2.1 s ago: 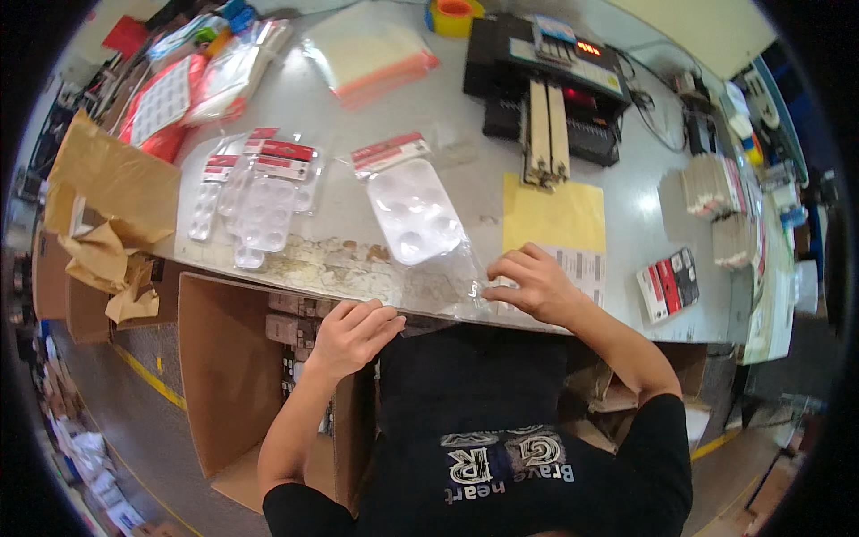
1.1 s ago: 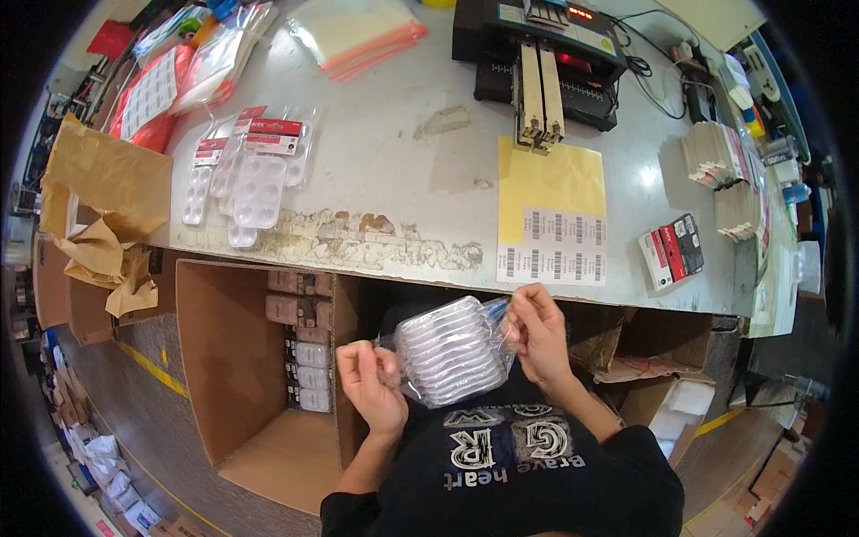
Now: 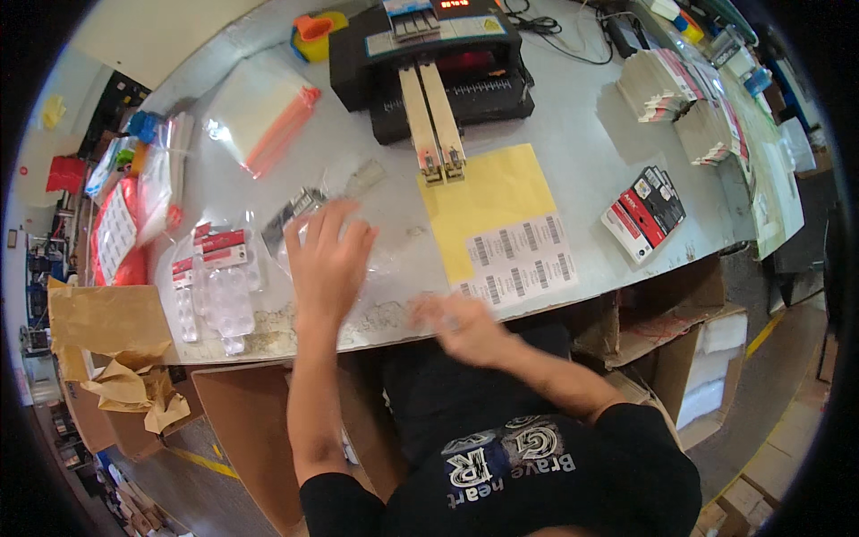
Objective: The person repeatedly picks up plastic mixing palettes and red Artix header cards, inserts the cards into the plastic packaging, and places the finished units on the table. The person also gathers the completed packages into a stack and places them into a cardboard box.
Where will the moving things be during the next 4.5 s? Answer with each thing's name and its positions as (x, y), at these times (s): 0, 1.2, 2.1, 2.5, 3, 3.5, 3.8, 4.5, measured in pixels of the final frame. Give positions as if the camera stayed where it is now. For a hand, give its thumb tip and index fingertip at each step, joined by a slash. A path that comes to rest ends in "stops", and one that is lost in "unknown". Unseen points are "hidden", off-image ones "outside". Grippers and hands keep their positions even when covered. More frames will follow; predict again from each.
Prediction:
clear bag of stacked packaged palettes: (336, 255) (320, 259) (320, 259) (319, 256) (262, 288) (359, 448) (376, 400) (377, 410)
yellow sheet of barcode labels: (499, 226) (504, 278) (496, 255) stops
white barcode sticker: hidden (488, 305) (329, 260) (327, 261) (292, 295) hidden hidden hidden
left hand: (368, 235)/(359, 225) (468, 305)/(461, 319) (308, 335)/(289, 311) (320, 296)/(317, 285) (297, 318)/(247, 307) (361, 446)/(349, 429) (390, 399)/(390, 390) (338, 407)/(325, 412)
right hand: (426, 323)/(413, 301) (491, 300)/(485, 287) (330, 239)/(341, 235) (343, 239)/(353, 217) (335, 302)/(326, 251) (335, 346)/(305, 346) (341, 348)/(315, 348) (331, 354)/(304, 355)

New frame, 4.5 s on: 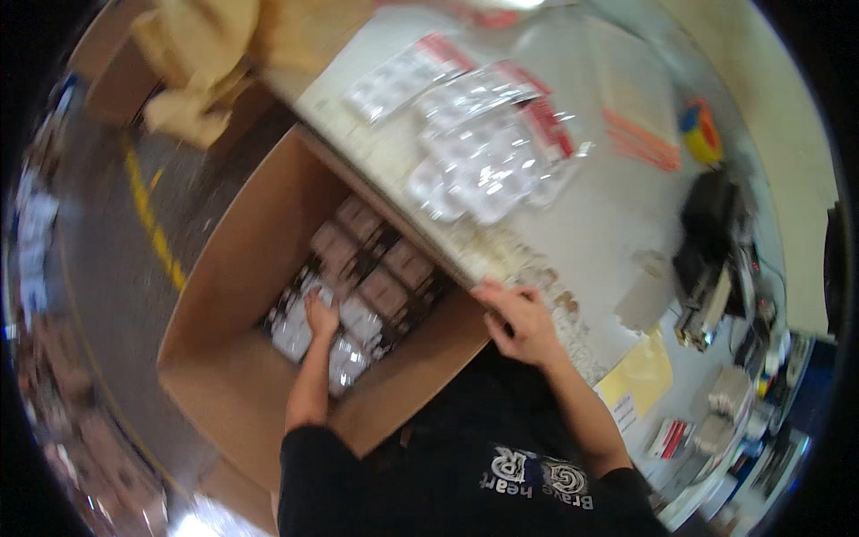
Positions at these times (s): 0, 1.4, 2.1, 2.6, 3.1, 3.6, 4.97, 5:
white six-well palette in clear sleeve: hidden hidden (493, 177) (494, 172) (578, 372) (579, 405) (621, 421) (621, 423)
red Artix header card: (670, 439) (670, 439) (670, 439) (670, 439) (670, 439) (669, 431) (683, 402) (683, 400)
left hand: (337, 299)/(319, 288) (334, 279)/(307, 290) (490, 124)/(455, 74) (501, 180)/(493, 124) (594, 323)/(591, 295) (610, 376)/(603, 374) (645, 390)/(643, 387) (646, 391)/(643, 389)
right hand: (494, 317)/(480, 294) (506, 331)/(497, 305) (531, 262)/(535, 240) (534, 182)/(531, 189) (592, 404)/(588, 401) (651, 424)/(684, 429) (673, 411)/(682, 393) (672, 407)/(679, 389)

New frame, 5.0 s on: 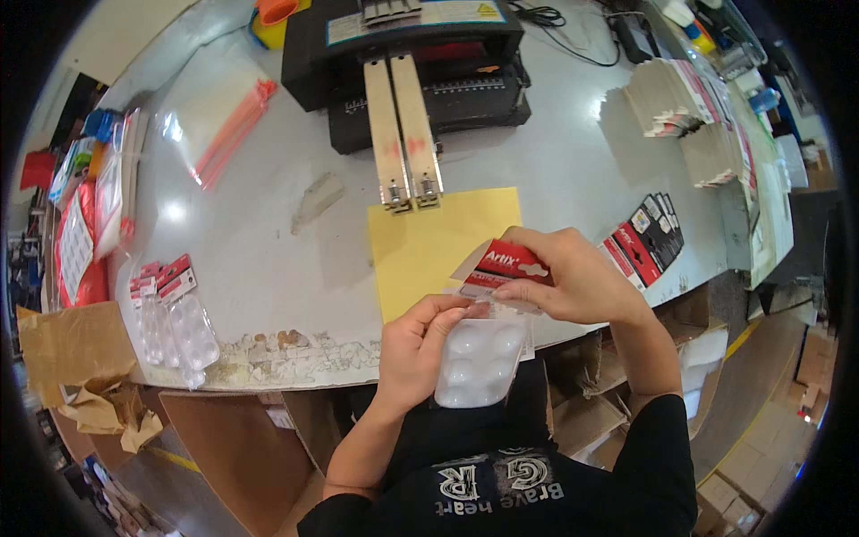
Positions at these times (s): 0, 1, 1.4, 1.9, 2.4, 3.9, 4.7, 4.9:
white six-well palette in clear sleeve: (479, 361) (436, 353) (434, 345) (421, 281) (424, 276) hidden hidden hidden
red Artix header card: (510, 271) (428, 265) (421, 257) (398, 198) (404, 194) hidden hidden hidden
left hand: (455, 309)/(466, 299) (384, 293)/(404, 296) (373, 282)/(395, 293) (360, 217)/(376, 237) (367, 213)/(383, 229) (646, 383)/(626, 331) (539, 378)/(525, 350) (533, 376)/(519, 344)
right hand: (502, 298)/(500, 253) (487, 289)/(485, 294) (474, 276)/(479, 286) (454, 210)/(452, 223) (458, 209)/(456, 222) (505, 419)/(533, 425) (496, 430)/(527, 435) (500, 427)/(524, 429)

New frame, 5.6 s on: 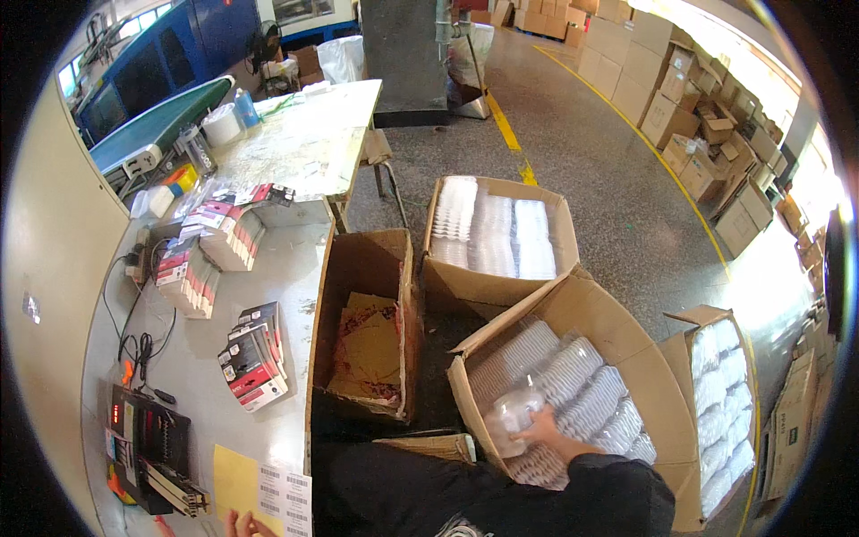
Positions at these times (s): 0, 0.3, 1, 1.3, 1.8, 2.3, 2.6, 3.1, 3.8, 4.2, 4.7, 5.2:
stack of sleeved white palettes: (518, 408) (520, 343) (233, 512) (207, 431) (198, 374) stops
stack of sleeved white palettes: (509, 430) (505, 384) outside outside (280, 536) (270, 536) (254, 536) (242, 533) stops
white six-well palette in clear sleeve: hidden hidden hidden hidden hidden hidden (287, 533) (278, 533) outside outside outside outside
red Artix header card: (252, 372) (252, 372) (252, 372) (252, 372) (252, 372) (267, 372) (256, 377) (255, 378) (202, 420) (203, 519) (217, 526) (225, 527)
left hand: (250, 520)/(245, 512) (396, 494)/(333, 456) outside outside/(282, 535) (288, 530)/(286, 533) (286, 533)/(277, 529) outside outside outside/(239, 528) (242, 535)/(248, 532) outside outside
right hand: (511, 437)/(525, 411) (518, 400)/(523, 342) (259, 528)/(252, 526) (207, 429)/(196, 418) (199, 355)/(186, 335) (281, 362)/(254, 334) (283, 389)/(246, 340) (282, 388)/(248, 346) (213, 404)/(208, 392) (213, 515)/(211, 508) (228, 505)/(234, 501) (244, 510)/(251, 509)

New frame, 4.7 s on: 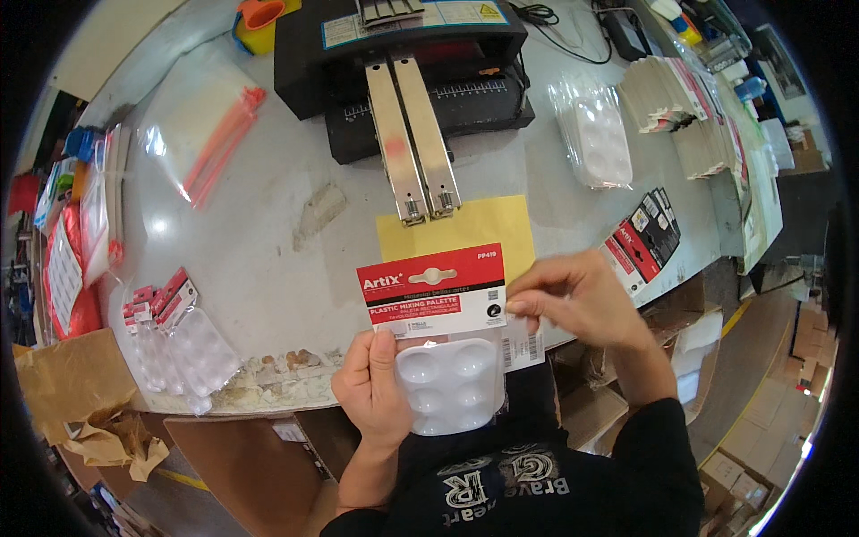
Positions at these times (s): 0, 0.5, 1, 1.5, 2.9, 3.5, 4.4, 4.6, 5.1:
white six-well palette in clear sleeve: (447, 385) (453, 394) (437, 304) (299, 348) (290, 356) stops
red Artix header card: (432, 290) (437, 300) (409, 209) (267, 283) stops
white six-well palette in clear sleeve: hidden hidden hidden (433, 314) (444, 378) (443, 381) (453, 388) stops
red Artix header card: (634, 250) (634, 250) (634, 250) (631, 253) (616, 249) (621, 248) (590, 280) stops
left hand: (385, 332)/(405, 335) (385, 332)/(403, 345) (370, 234)/(384, 263) (250, 313)/(239, 316) (414, 340)/(428, 322) (422, 344)/(436, 328) (433, 356)/(450, 341) stops
right hand: (504, 303)/(502, 298) (503, 327)/(508, 334) (469, 221)/(466, 232) (636, 231)/(656, 208) (592, 258)/(646, 214) (590, 259)/(620, 230) (616, 254)/(653, 215) (564, 316)/(610, 248) (564, 321)/(596, 247)

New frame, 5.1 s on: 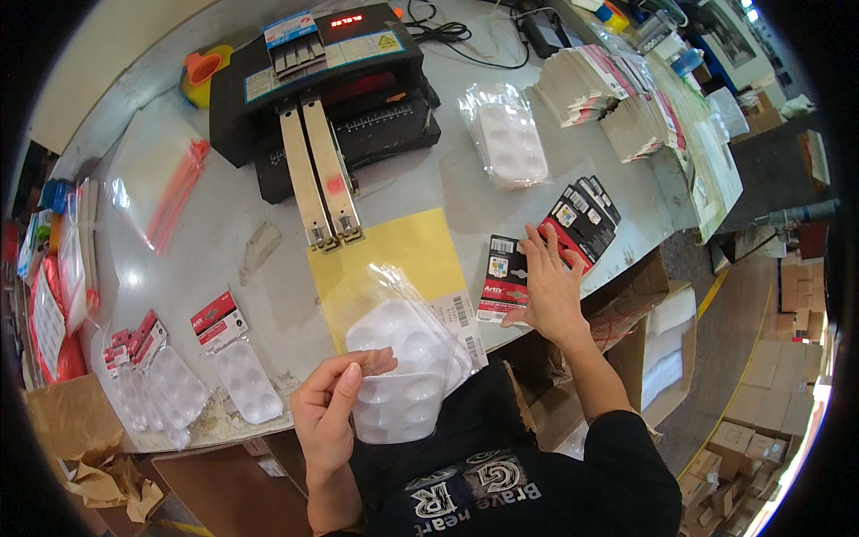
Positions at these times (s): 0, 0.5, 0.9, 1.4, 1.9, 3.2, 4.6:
white six-well palette in clear sleeve: (397, 401) (396, 400) (395, 399) (399, 410) (406, 400) (383, 403) (219, 384)
red Artix header card: (564, 244) (560, 247) (545, 240) (366, 330) (387, 326) (351, 318) (200, 320)
red Artix header card: (511, 279) (511, 283) (489, 230) (489, 230) (489, 230) (489, 230) (478, 244)
right hand: (508, 323)/(525, 245) (509, 320)/(521, 250) (523, 262)/(536, 221) (406, 346)/(392, 295) (414, 355)/(396, 300) (428, 339)/(433, 347) (470, 253)/(474, 217)

